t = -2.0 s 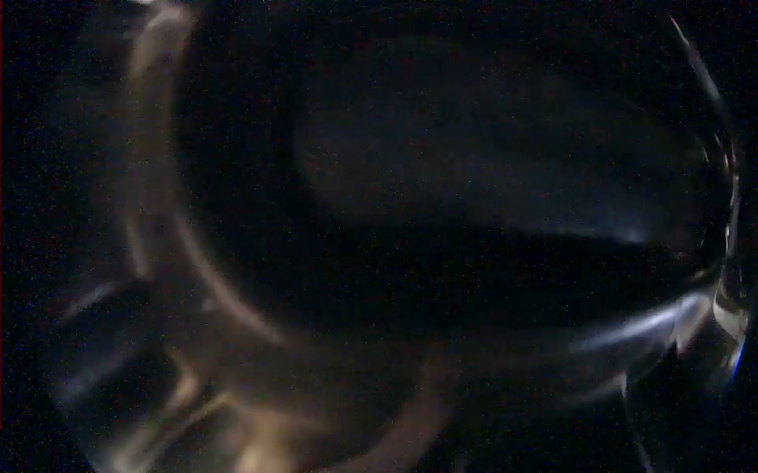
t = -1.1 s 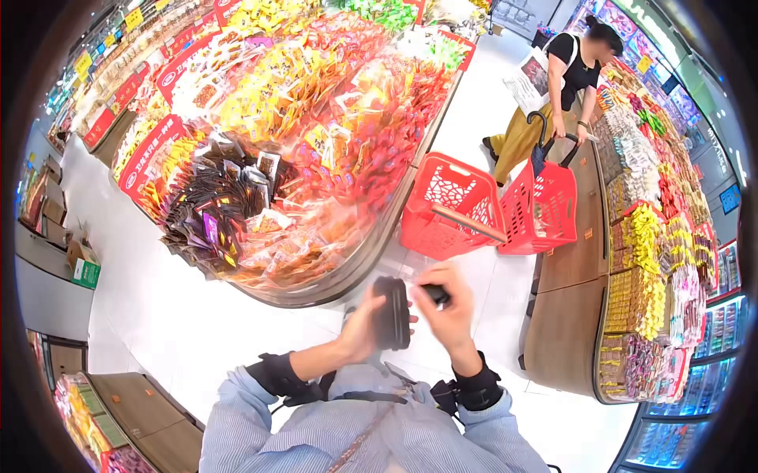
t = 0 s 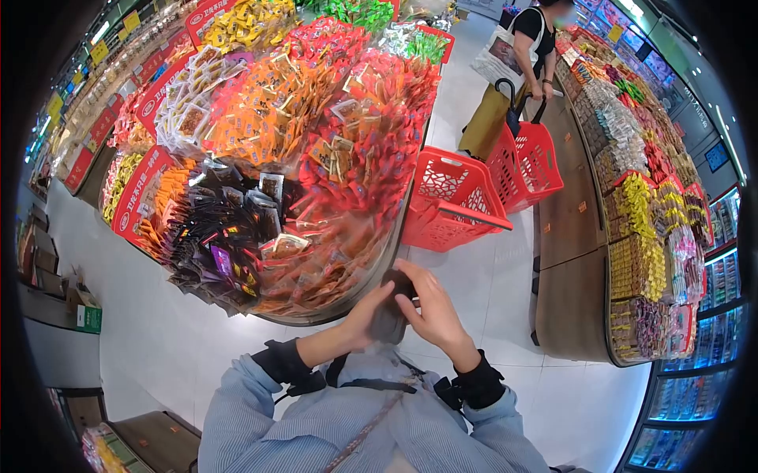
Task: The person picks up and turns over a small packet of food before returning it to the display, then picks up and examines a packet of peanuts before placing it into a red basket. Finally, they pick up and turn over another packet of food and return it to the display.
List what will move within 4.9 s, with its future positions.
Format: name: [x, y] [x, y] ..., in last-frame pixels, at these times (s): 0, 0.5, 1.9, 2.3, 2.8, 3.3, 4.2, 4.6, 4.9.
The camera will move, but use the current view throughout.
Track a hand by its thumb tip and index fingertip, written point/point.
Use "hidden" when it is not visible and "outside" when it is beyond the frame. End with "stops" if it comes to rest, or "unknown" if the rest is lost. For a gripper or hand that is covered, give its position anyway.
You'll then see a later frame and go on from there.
black camera cover: [391, 307] [391, 303] [385, 323] [351, 339] [317, 360] [313, 365] [311, 378] [315, 377] hidden
left hand: [393, 282]/[409, 279] [386, 275]/[400, 273] [390, 299]/[396, 297] [362, 316]/[371, 316] [328, 350]/[333, 341] [325, 355]/[327, 347] [329, 372]/[335, 360] [334, 371]/[337, 361] [339, 364]/[341, 350]
right hand: [401, 298]/[403, 264] [397, 309]/[409, 293] [390, 309]/[397, 296] [371, 318]/[371, 311] [341, 357]/[343, 357] [335, 365]/[339, 367] [347, 358]/[351, 359] [349, 354]/[350, 351] [343, 351]/[341, 348]

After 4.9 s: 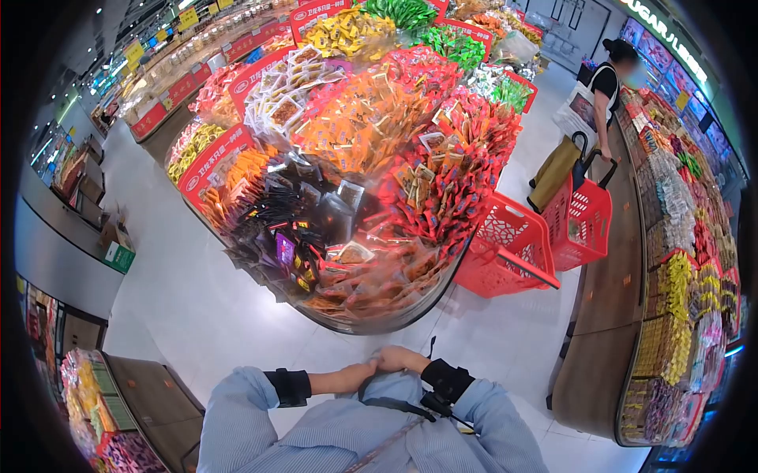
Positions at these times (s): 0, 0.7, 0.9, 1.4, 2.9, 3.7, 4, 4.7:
red shopping basket: [506, 248] [506, 248] [506, 248] [506, 248] [499, 242] [514, 250] [512, 263] [469, 333]
left hand: [374, 375]/[379, 362] [373, 370]/[369, 360] [371, 383]/[364, 373] [369, 380]/[371, 374] [277, 277]/[276, 265] [290, 264]/[289, 255] [288, 257]/[289, 248] [259, 245]/[263, 236]
right hand: [377, 365]/[376, 362] [375, 366]/[380, 365] [378, 369]/[384, 367] [379, 374]/[384, 370] [461, 255]/[460, 249] [511, 270]/[512, 263] [503, 289]/[504, 284] [450, 370]/[452, 359]

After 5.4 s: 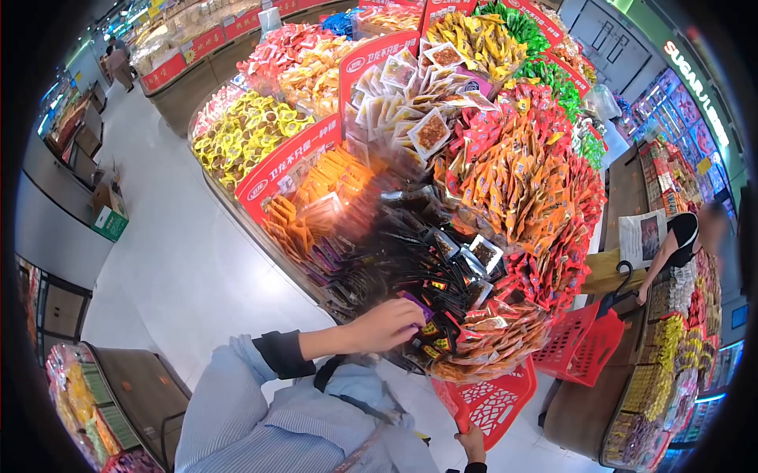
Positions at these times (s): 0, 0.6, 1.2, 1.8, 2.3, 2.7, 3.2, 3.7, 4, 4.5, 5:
red shopping basket: [488, 400] [446, 407] [423, 388] stops
white-edged clear snack packet: [430, 132] [430, 132] [430, 132] [431, 130] [398, 116] [392, 133] [397, 167] [361, 212] [364, 219] [374, 215] [355, 223]
left hand: [413, 332]/[421, 324] [355, 283]/[364, 273] [373, 157]/[377, 148] [416, 129]/[411, 129] [368, 126]/[372, 129] [363, 147]/[367, 152] [365, 176]/[368, 180] [353, 176]/[366, 172] [355, 181]/[369, 178] [356, 188]/[373, 184] [345, 205]/[363, 199]
right hand: [455, 436]/[460, 428] [412, 434]/[421, 430] [441, 412]/[447, 415] [444, 160]/[448, 159] [435, 134]/[431, 131] [425, 134]/[417, 128] [421, 158]/[420, 150] [362, 241]/[363, 236] [366, 246]/[366, 244] [374, 245]/[373, 242] [356, 251]/[354, 256]

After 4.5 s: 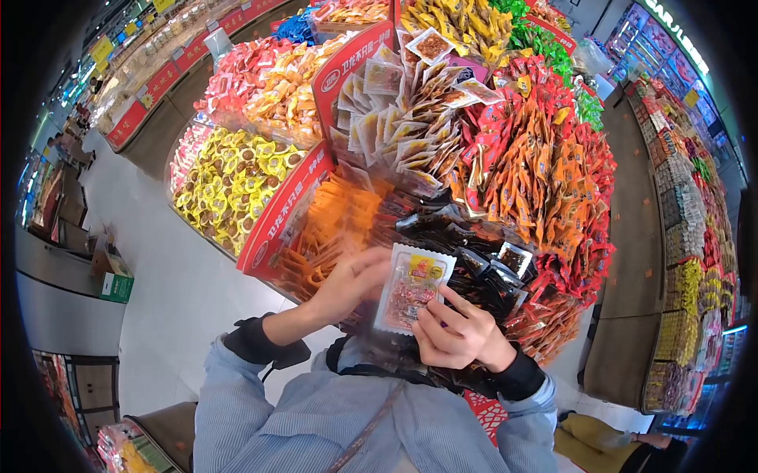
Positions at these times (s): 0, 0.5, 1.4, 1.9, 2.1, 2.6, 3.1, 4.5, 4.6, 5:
white-edged clear snack packet: [415, 291] [394, 307] [359, 311] [392, 327] [426, 332] [466, 341] [463, 342] [436, 127] [433, 129] [435, 145]
left hand: [389, 270]/[404, 255] [383, 295]/[397, 276] [352, 310]/[361, 298] [381, 327]/[386, 313] [415, 320]/[418, 312] [460, 324]/[464, 316] [456, 327]/[459, 319] [427, 127]/[423, 117] [424, 129]/[419, 117] [430, 143]/[425, 131]
right hand: [424, 331]/[424, 332] [407, 341]/[408, 350] [369, 349]/[369, 335] [405, 335]/[408, 320] [433, 346]/[434, 327] [469, 356]/[469, 330] [469, 356]/[468, 332] [454, 182]/[444, 154] [457, 185]/[448, 158] [451, 187]/[444, 162]

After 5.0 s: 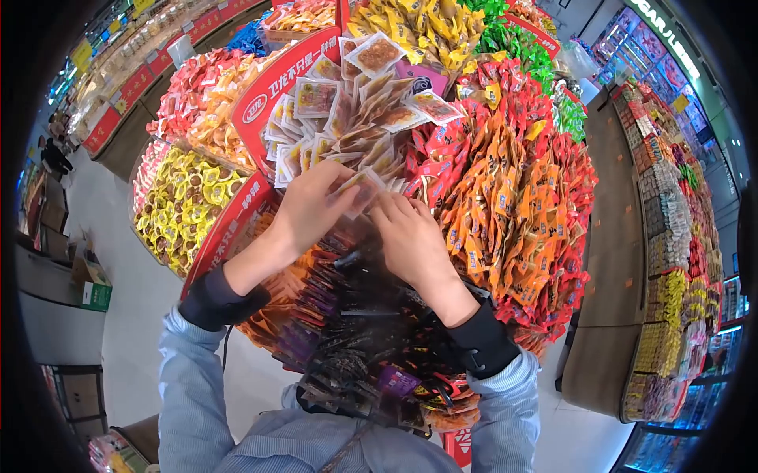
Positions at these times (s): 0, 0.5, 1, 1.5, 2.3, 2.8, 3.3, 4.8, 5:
red shopping basket: [459, 446] [459, 446] [459, 446] [459, 446] [459, 446] [459, 446] [501, 433] [574, 348] [580, 328]
left hand: [356, 189]/[349, 175] [370, 196]/[367, 182] [379, 188]/[378, 177] [378, 205]/[385, 189] [370, 198]/[363, 197] [367, 196]/[362, 195] [365, 206]/[367, 200] [578, 358]/[582, 350] [592, 354]/[595, 346]
right hand: [388, 234]/[380, 206] [385, 235]/[382, 204] [380, 239]/[384, 210] [377, 242]/[385, 209] [378, 243]/[386, 210] [503, 391]/[516, 376] [447, 458]/[466, 450] [559, 397]/[564, 388] [572, 378]/[577, 368]

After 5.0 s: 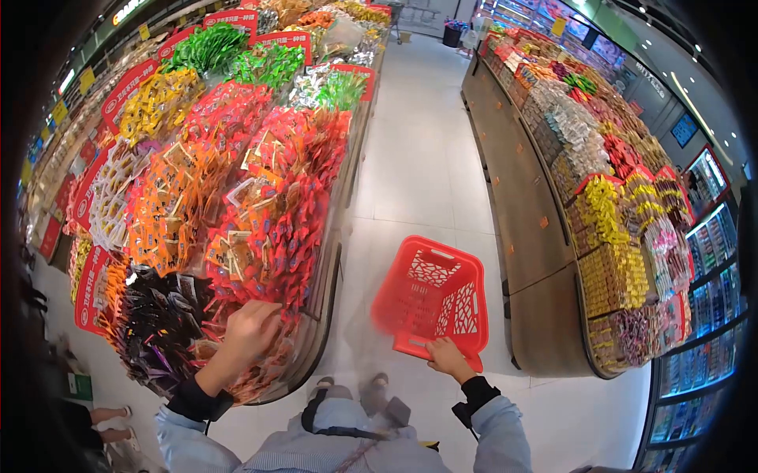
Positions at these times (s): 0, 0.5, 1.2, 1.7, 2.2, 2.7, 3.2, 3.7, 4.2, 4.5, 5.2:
red shopping basket: [432, 298] [419, 216] [404, 157] [400, 138] [370, 95] stops
green snack packet: hidden hidden hidden hidden hidden [261, 49] [258, 53] [285, 33] [304, 71] [303, 76] [304, 66]
left hand: [277, 319]/[277, 307] [295, 245]/[294, 237] [304, 158]/[301, 154] [315, 125]/[312, 121] [303, 117]/[300, 111] [295, 82]/[295, 84] [291, 82]/[292, 84] [286, 65]/[289, 71] [297, 70]/[290, 74] [297, 75]/[290, 79] [291, 70]/[281, 74]
right hand: [429, 362]/[429, 348] [432, 265]/[430, 252] [419, 184]/[417, 174] [410, 160]/[410, 152] [363, 76]/[364, 73] [266, 39]/[260, 37] [254, 49]/[249, 48] [294, 37]/[290, 33] [321, 73]/[316, 70] [319, 77]/[316, 75] [316, 61]/[313, 61]

